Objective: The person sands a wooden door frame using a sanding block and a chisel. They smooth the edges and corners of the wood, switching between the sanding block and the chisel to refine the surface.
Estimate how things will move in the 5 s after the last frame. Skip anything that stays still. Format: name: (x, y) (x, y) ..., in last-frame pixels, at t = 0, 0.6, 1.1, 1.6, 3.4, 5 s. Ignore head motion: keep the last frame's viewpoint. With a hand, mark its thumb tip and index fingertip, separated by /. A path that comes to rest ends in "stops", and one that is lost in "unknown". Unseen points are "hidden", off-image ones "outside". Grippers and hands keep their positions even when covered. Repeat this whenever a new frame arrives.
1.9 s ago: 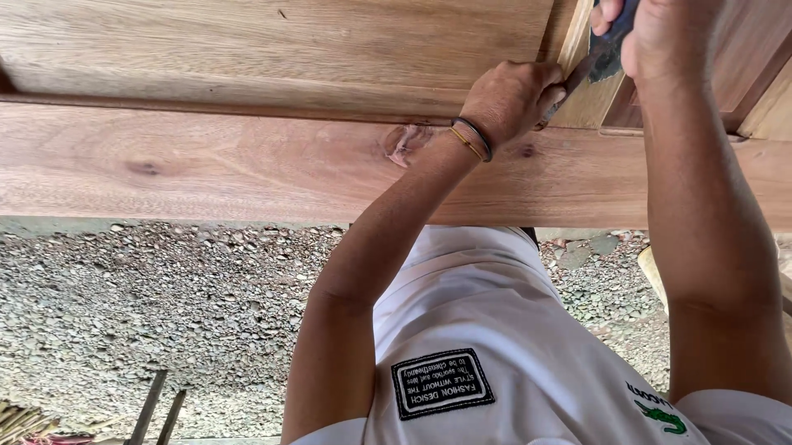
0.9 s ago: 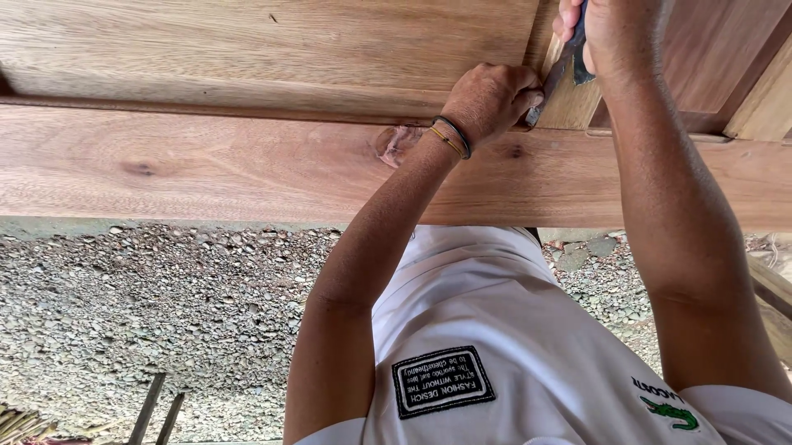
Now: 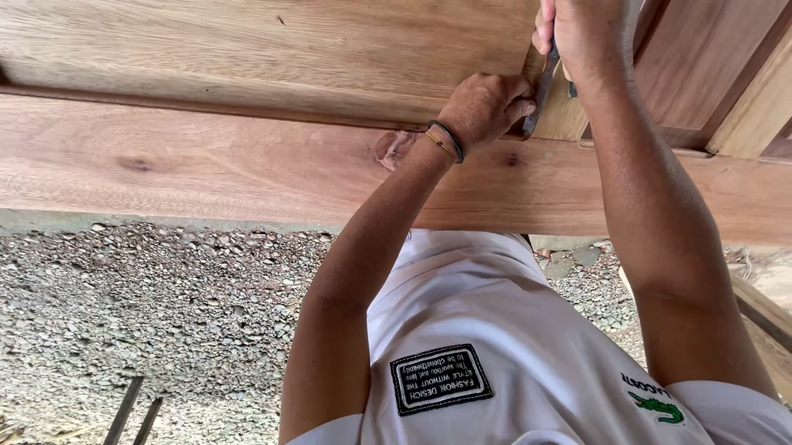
chisel with dark blue handle: (553, 54) (554, 62) (535, 73) (523, 92) hidden (534, 54)
left hand: (530, 105)/(523, 105) (534, 102)/(531, 100) (528, 105)/(518, 104) (525, 109)/(508, 108) (377, 219)/(375, 210) (293, 243)/(289, 234)

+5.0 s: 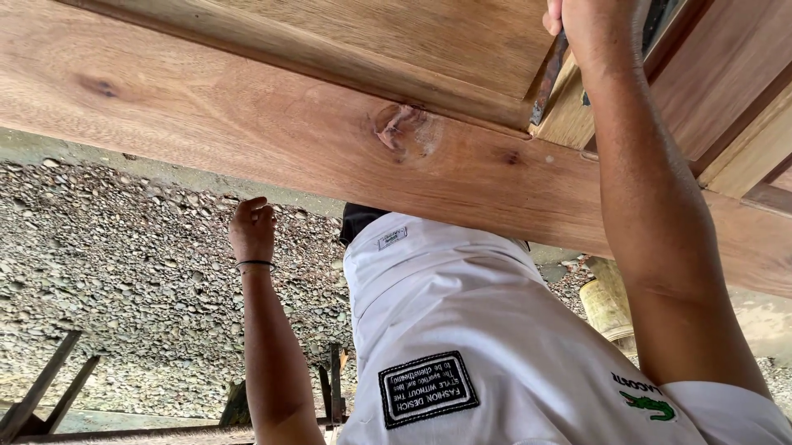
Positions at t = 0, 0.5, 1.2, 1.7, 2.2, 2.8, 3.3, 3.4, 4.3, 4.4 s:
chisel with dark blue handle: (561, 44) (618, 54) (743, 74) outside outside outside stops
dark sandpaper piece: (652, 25) (652, 25) (652, 25) (652, 25) (652, 25) (577, 110) (585, 68) (564, 94) outside (606, 21)
left hand: (268, 209)/(265, 200) (341, 203)/(331, 216) (555, 190)/(546, 127) (572, 162)/(557, 101) (538, 103)/(553, 65) outside outside outside outside outside

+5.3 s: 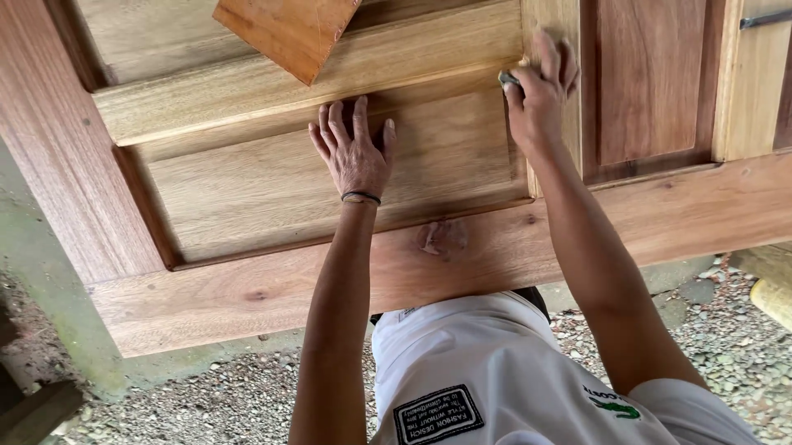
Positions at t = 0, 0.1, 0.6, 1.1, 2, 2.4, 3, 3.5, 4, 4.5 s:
dark sandpaper piece: (509, 79) (508, 87) (511, 79) (516, 81) (509, 105) (513, 120) (520, 119) (524, 158) (522, 177) (524, 153)
right hand: (508, 88)/(508, 87) (511, 96)/(512, 91) (512, 87)/(511, 80) (514, 86)/(519, 81) (523, 120)/(515, 113) (532, 127)/(520, 108) (515, 119)/(524, 117) (515, 165)/(525, 165) (516, 175)/(522, 172) (522, 161)/(525, 159)

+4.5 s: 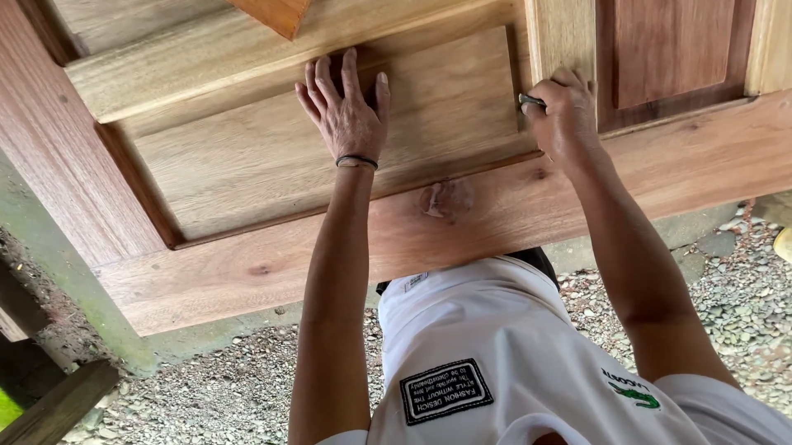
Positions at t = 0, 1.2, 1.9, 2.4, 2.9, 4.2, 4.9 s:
dark sandpaper piece: (531, 101) (527, 114) (517, 11) (524, 156) (509, 187) (507, 100) (511, 159)
left hand: (379, 77)/(350, 52) (377, 75)/(347, 50) (380, 78)/(347, 52) (508, 130)/(494, 121) (522, 160)/(504, 163) (528, 75)/(524, 65) (527, 131)/(522, 128)
right hand: (528, 110)/(532, 106) (520, 112)/(525, 106) (513, 20)/(521, 17) (515, 137)/(521, 132) (516, 185)/(535, 170) (657, 145)/(694, 131) (659, 139)/(696, 129)

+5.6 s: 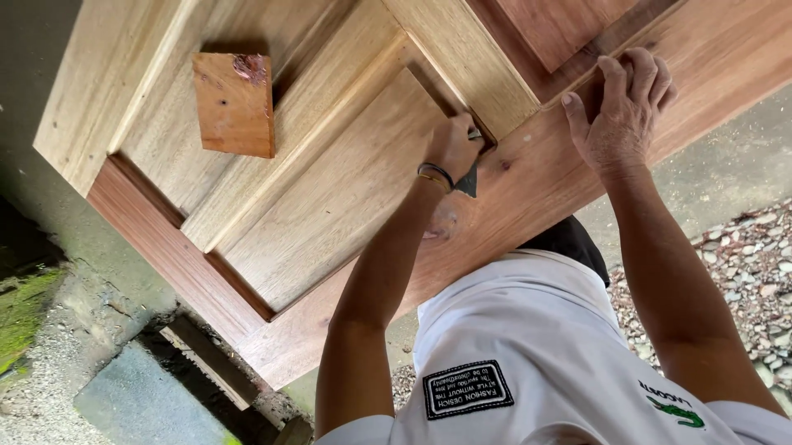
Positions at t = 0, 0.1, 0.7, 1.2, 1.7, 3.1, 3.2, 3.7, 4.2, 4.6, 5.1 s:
dark sandpaper piece: (469, 167) (465, 154) (420, 83) (440, 122) (452, 139) (368, 114) (346, 97) (350, 110) (346, 115) (406, 65) (404, 59)
left hand: (476, 136)/(469, 134) (475, 132)/(464, 127) (421, 57)/(413, 48) (440, 90)/(436, 85) (437, 107)/(442, 100) (369, 92)/(371, 93) (343, 98)/(346, 97) (355, 105)/(352, 99) (360, 110)/(353, 107) (406, 61)/(401, 55) (396, 53)/(397, 49)
right hand: (565, 94)/(600, 63) (566, 95)/(600, 64) (564, 91)/(597, 63) (566, 92)/(597, 63) (565, 90)/(598, 64) (566, 85)/(595, 58) (564, 85)/(595, 58) (555, 85)/(584, 60) stops

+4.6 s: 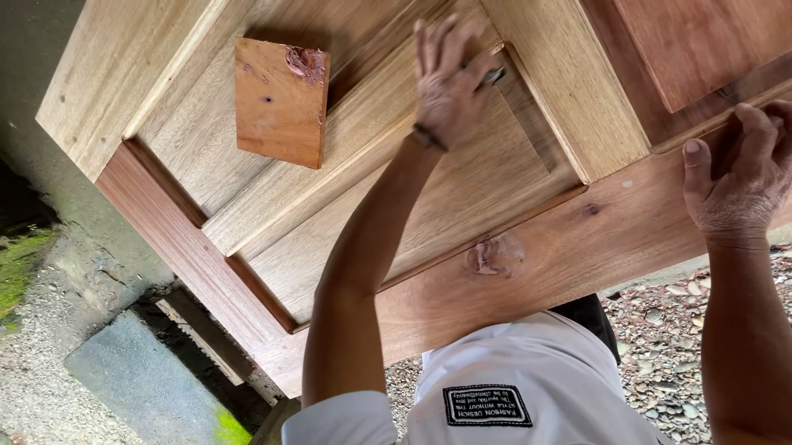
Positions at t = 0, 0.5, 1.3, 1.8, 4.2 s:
dark sandpaper piece: (493, 77) (490, 70) (459, 93) (440, 107) (342, 169)
left hand: (491, 71)/(490, 66) (481, 60)/(485, 57) (444, 89)/(450, 90) (440, 90)/(447, 89) (342, 161)/(341, 161)

